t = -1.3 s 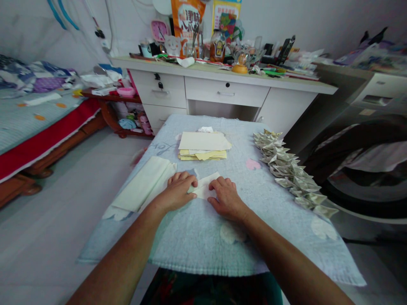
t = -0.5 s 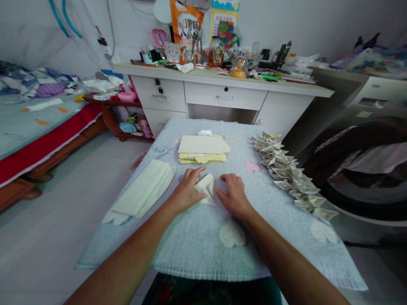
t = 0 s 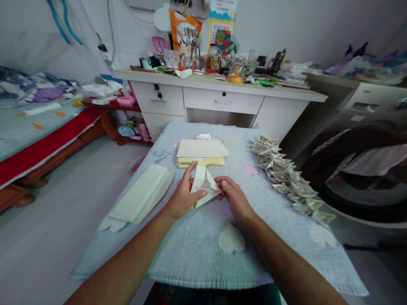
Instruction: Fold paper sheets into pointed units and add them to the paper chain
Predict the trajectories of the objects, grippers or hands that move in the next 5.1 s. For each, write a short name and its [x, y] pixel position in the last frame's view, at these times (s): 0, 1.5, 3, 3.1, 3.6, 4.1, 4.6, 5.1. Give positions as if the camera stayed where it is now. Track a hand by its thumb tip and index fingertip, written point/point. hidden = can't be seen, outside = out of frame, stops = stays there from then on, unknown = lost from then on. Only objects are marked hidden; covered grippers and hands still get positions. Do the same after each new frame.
folded cream paper sheet: [204, 186] [213, 207] [210, 208] [209, 208] [209, 206] stops
left hand: [207, 192]/[195, 164] [202, 201]/[208, 197] [204, 202]/[212, 201] [203, 202]/[212, 202] [203, 207]/[212, 202] [206, 212]/[205, 208] [198, 207]/[198, 210] [202, 210]/[209, 207]
right hand: [222, 182]/[215, 184] [214, 194]/[215, 186] [217, 219]/[210, 202] [217, 220]/[210, 202] [217, 214]/[210, 203] [217, 205]/[214, 207] [219, 207]/[217, 208] [218, 206]/[216, 205]

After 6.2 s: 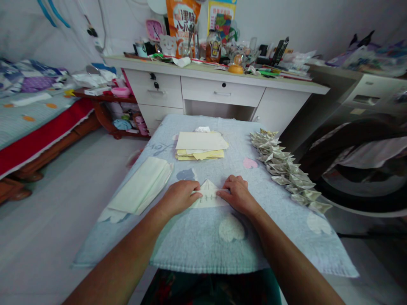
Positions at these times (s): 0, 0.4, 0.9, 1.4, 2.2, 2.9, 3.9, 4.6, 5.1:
folded cream paper sheet: [209, 195] [209, 195] [209, 195] [205, 195] [209, 195] [215, 177] [232, 176] [213, 183] [213, 187]
left hand: [200, 195]/[197, 196] [195, 195]/[200, 190] [198, 197]/[201, 200] [197, 197]/[195, 193] [193, 196]/[196, 192] [204, 184]/[201, 190] [211, 193]/[210, 174] [207, 187]/[206, 184] [195, 194]/[203, 191]
right hand: [217, 192]/[222, 194] [219, 191]/[225, 193] [221, 193]/[216, 196] [208, 196]/[215, 195] [225, 197]/[222, 185] [230, 182]/[225, 171] [229, 178]/[227, 176] [231, 187]/[225, 181] [232, 189]/[225, 188]

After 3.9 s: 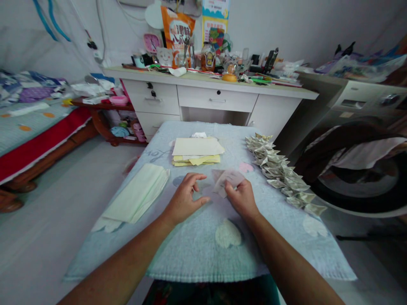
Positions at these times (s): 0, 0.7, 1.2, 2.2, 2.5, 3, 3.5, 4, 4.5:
folded cream paper sheet: [227, 181] [208, 188] stops
left hand: [207, 198]/[206, 180] [202, 193]/[202, 190] [192, 200]/[199, 197] [198, 204]/[198, 206] [195, 201]/[194, 205] [196, 199]/[192, 204] [198, 194]/[194, 201] [196, 194]/[192, 199] [196, 195]/[191, 199]
right hand: [225, 183]/[222, 181] [227, 192]/[220, 186] [228, 194]/[221, 193] [227, 200]/[220, 199] [224, 198]/[221, 200] [223, 194]/[224, 197] [222, 190]/[225, 193] stops

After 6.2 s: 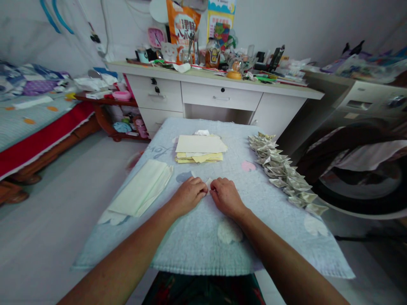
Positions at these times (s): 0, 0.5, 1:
left hand: [205, 193]/[206, 195] [199, 192]/[198, 192] [198, 192]/[198, 191]
right hand: [212, 191]/[212, 191] [204, 193]/[211, 189] [220, 190]/[220, 176]

